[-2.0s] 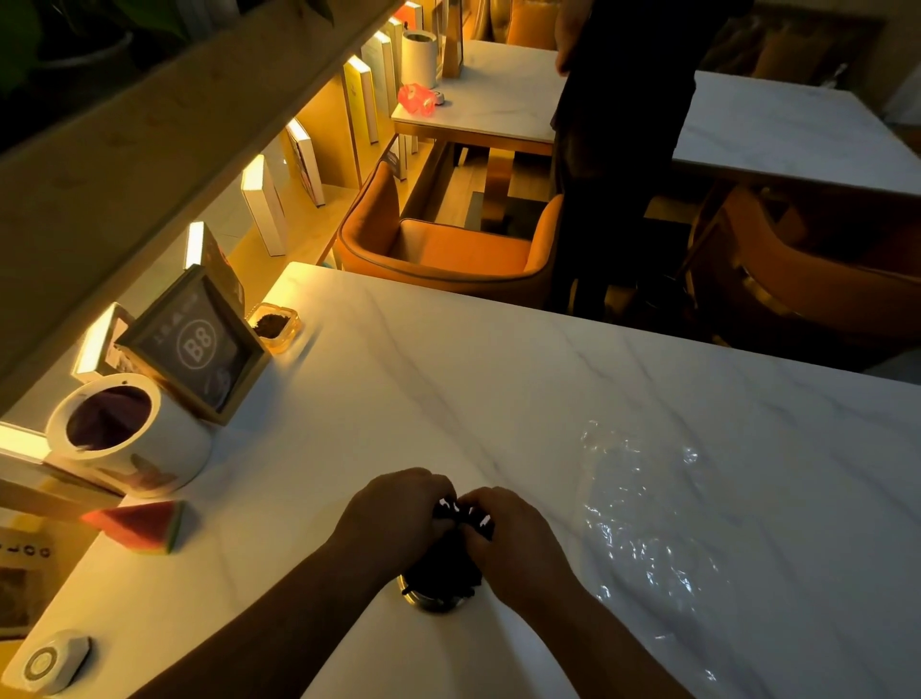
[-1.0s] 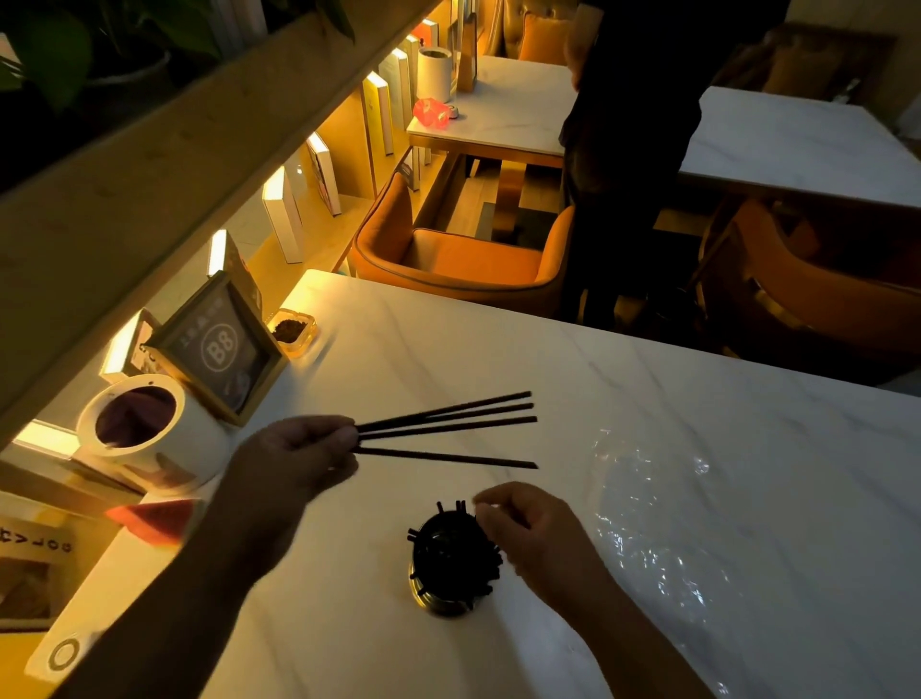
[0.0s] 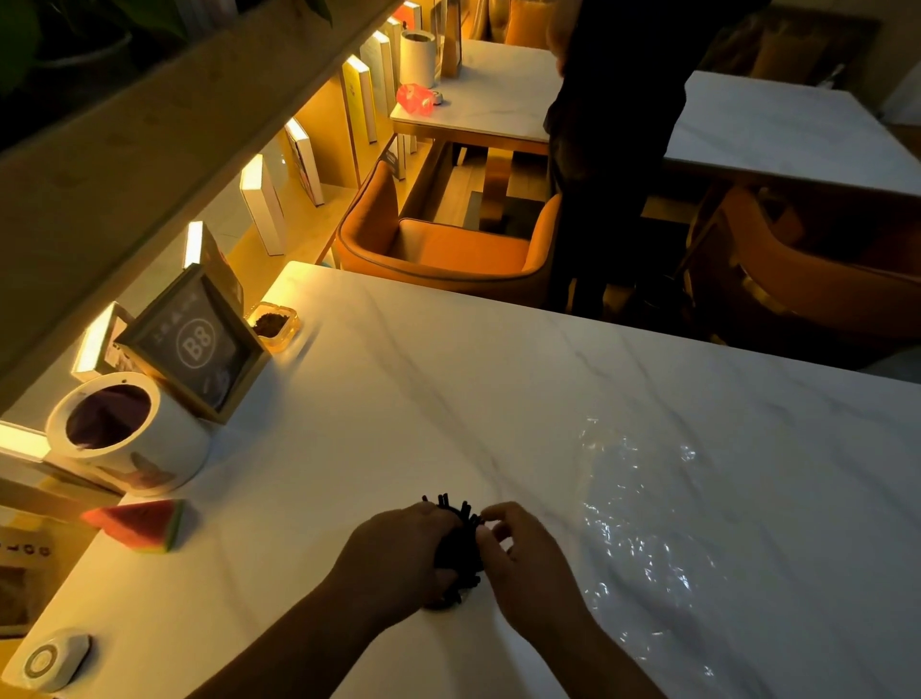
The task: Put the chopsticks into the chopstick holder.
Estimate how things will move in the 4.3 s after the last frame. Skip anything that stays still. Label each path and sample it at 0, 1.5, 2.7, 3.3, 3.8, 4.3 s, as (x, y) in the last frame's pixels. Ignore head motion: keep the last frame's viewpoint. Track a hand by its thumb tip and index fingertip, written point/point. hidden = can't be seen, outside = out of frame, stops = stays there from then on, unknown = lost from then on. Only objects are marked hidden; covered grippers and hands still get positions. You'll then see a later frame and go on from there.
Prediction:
bunch of black chopsticks: (456, 540) (394, 500) (429, 539) (439, 532) (445, 533) (404, 491)
left hand: (462, 564)/(467, 518) (356, 455)/(364, 453) (434, 613)/(416, 485) (429, 537)/(428, 514) (438, 519)/(435, 510) (349, 451)/(342, 444)
right hand: (475, 526)/(473, 522) (506, 514)/(492, 510) (440, 527)/(443, 504) (458, 519)/(459, 531) (466, 530)/(463, 516) (481, 517)/(473, 512)

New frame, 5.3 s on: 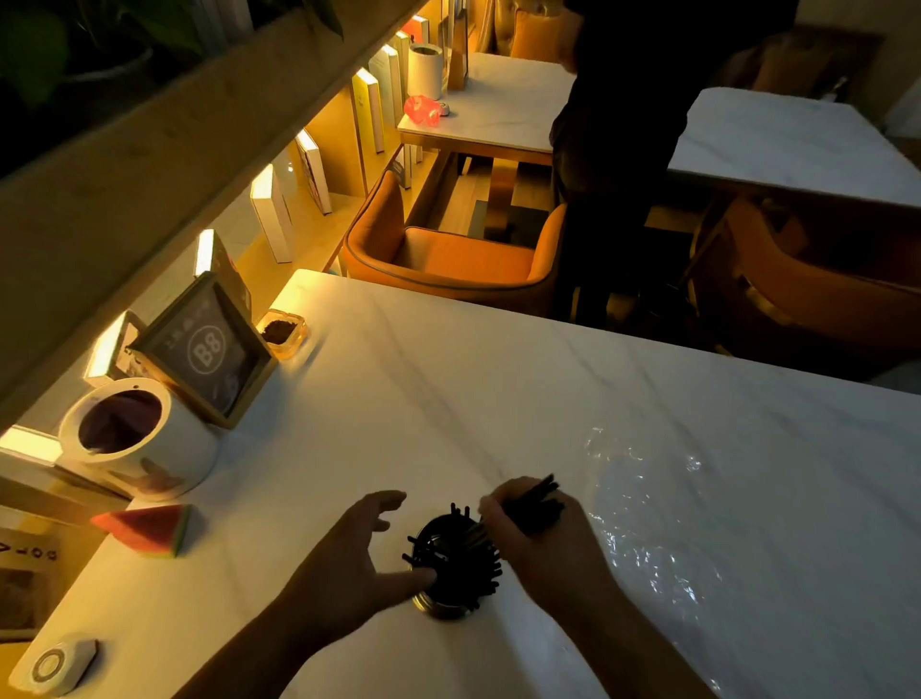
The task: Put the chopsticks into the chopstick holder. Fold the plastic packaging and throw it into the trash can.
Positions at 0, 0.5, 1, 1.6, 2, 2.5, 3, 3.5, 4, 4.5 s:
bunch of black chopsticks: (501, 522) (462, 550) (461, 538) (465, 527) (455, 537) (467, 526) (469, 530) (468, 536) (476, 551) (476, 551)
left hand: (437, 581)/(409, 494) (487, 622)/(443, 479) (496, 563)/(474, 485) (493, 529)/(477, 487) (464, 559)/(452, 488) (466, 528)/(464, 493) (468, 530)/(468, 497) (475, 560)/(469, 497) (576, 528)/(556, 442) (651, 539)/(636, 465)
right hand: (484, 506)/(484, 515) (498, 509)/(484, 493) (502, 516)/(490, 505) (491, 521)/(490, 504) (469, 544)/(476, 505) (477, 521)/(474, 494) (477, 523)/(476, 498) (479, 536)/(477, 507) (589, 512)/(621, 459) (742, 565)/(781, 532)

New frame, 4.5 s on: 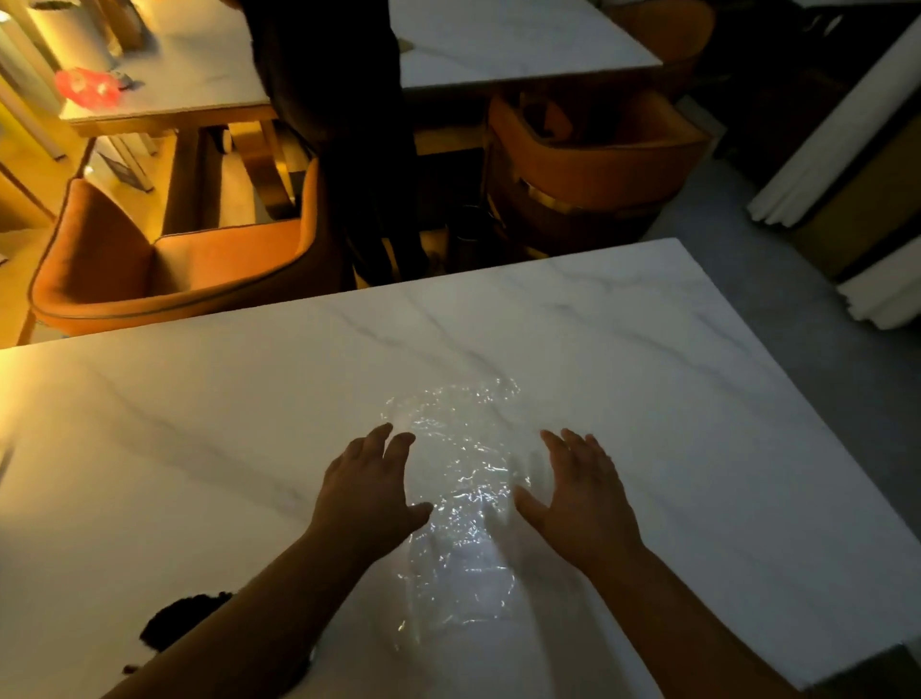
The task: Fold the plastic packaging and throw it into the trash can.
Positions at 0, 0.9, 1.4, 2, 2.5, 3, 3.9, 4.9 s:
clear plastic packaging: (460, 504) (478, 507) (446, 555) outside outside outside outside outside
left hand: (434, 503)/(405, 431) (420, 497)/(421, 495) (369, 484)/(373, 504) (386, 573)/(390, 524) outside outside outside outside
right hand: (518, 484)/(551, 430) (544, 494)/(554, 489) (543, 493)/(544, 470) outside outside outside outside outside

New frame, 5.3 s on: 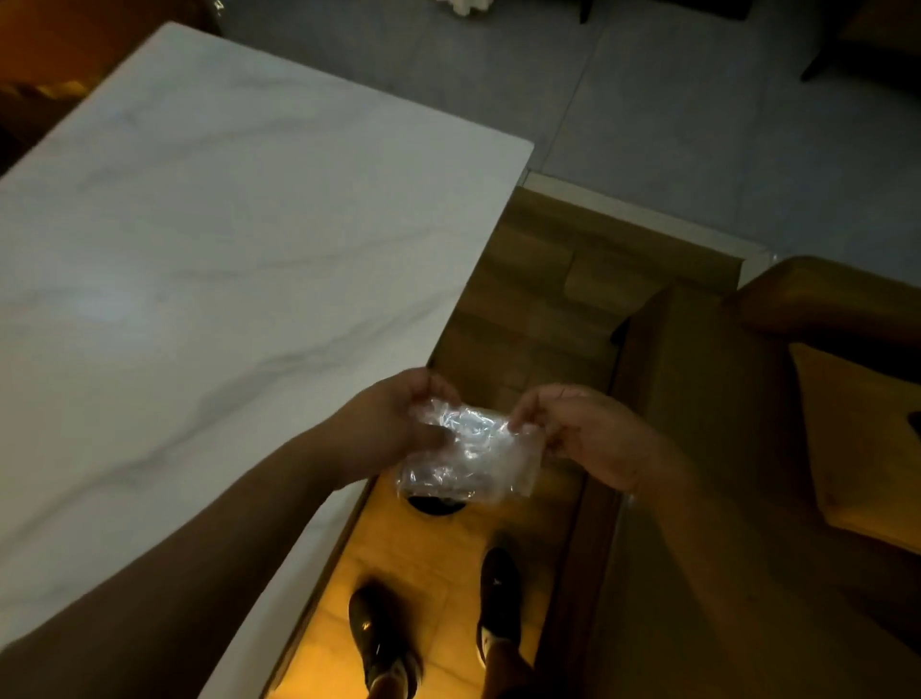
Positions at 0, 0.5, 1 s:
clear plastic packaging: (472, 454) (490, 428) (448, 461)
left hand: (449, 436)/(458, 404) (406, 377)/(389, 346) (391, 376)/(381, 355)
right hand: (532, 420)/(510, 420) (501, 427)/(504, 425) (447, 463)/(454, 459)

